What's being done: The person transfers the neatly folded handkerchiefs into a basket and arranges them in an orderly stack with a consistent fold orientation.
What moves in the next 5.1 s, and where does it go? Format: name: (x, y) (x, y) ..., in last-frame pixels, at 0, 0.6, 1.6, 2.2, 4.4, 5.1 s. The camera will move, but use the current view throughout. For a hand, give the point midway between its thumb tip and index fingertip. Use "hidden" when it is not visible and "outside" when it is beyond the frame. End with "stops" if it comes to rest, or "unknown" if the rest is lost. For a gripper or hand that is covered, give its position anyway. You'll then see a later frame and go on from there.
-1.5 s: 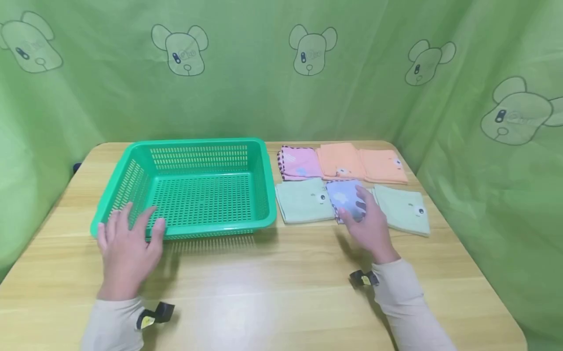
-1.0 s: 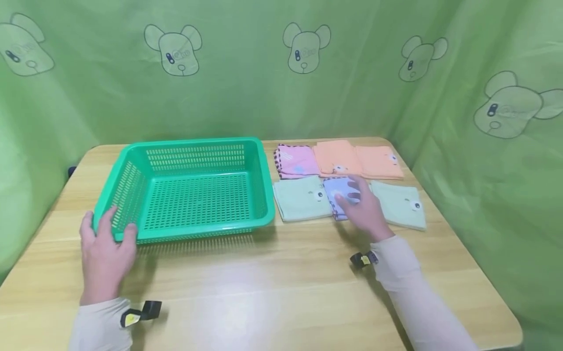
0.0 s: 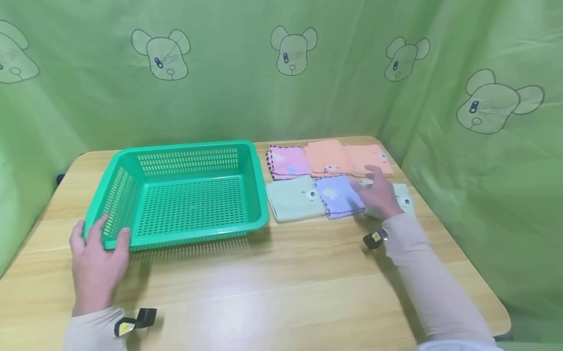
light green folded handkerchief: (394, 200) (394, 200) (394, 200) (390, 204) hidden (390, 189)
right hand: (371, 171) (395, 175) (419, 185) (415, 196) unknown

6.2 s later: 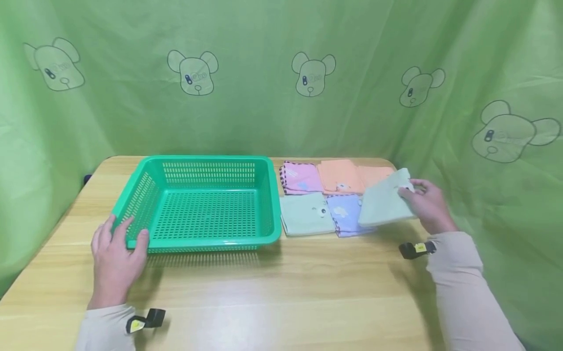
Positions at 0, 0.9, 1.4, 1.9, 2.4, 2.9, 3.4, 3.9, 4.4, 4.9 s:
light green folded handkerchief: (387, 200) (371, 193) (359, 190) (346, 188) (336, 184) (328, 181) (321, 178) (313, 174) (304, 172) (295, 171)
right hand: (414, 184) (398, 176) (387, 173) (374, 171) (362, 166) (355, 161) (348, 159) (340, 156) (330, 153) (320, 150)

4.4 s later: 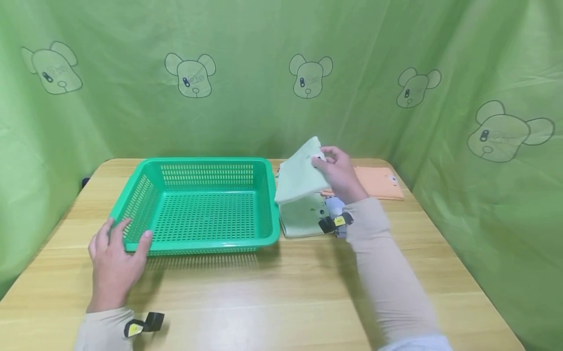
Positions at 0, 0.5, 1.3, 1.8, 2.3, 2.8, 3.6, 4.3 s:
light green folded handkerchief: (302, 174) (293, 172) (273, 171) (262, 170) (252, 170) (243, 174) (228, 179) (224, 188)
right hand: (328, 154) (318, 151) (297, 149) (288, 146) (278, 147) (268, 153) (257, 160) (251, 171)

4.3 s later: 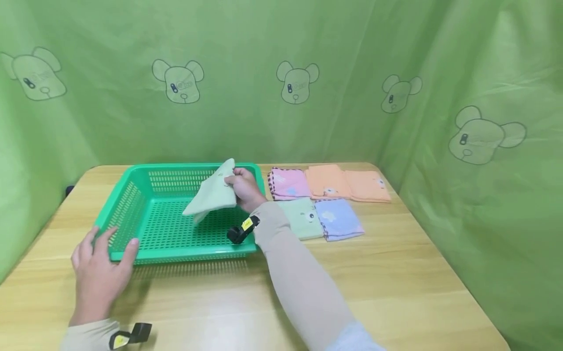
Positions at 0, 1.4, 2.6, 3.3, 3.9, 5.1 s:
light green folded handkerchief: (213, 193) (210, 219) stops
right hand: (240, 175) (242, 210) (243, 200) (242, 197) (243, 186) (256, 169)

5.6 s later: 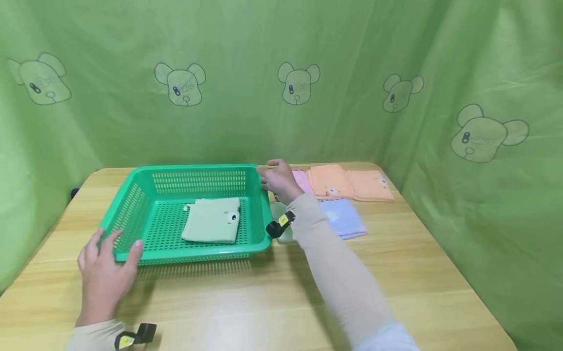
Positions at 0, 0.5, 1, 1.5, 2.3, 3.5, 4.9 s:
blue folded handkerchief with checkered trim: (343, 218) (343, 218) (343, 218) (343, 218) (343, 218) (339, 215) (341, 205)
right hand: (277, 165) (303, 168) (325, 175) (346, 181) (367, 189) (367, 210) (365, 191)

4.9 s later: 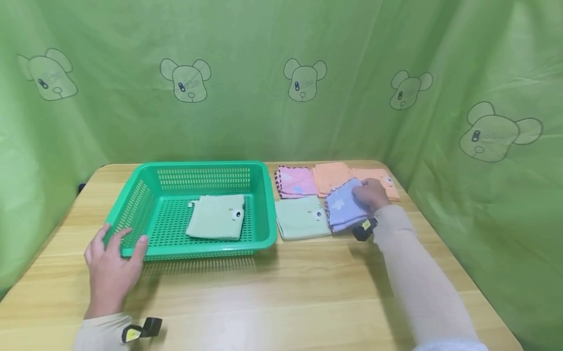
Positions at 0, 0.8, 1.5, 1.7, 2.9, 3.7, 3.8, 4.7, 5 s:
blue folded handkerchief with checkered trim: (347, 204) (345, 199) (342, 195) (339, 194) (324, 187) (311, 180) (309, 179) (292, 174) (285, 173)
right hand: (370, 189) (367, 183) (364, 177) (362, 175) (346, 168) (334, 162) (332, 160) (315, 153) (308, 154)

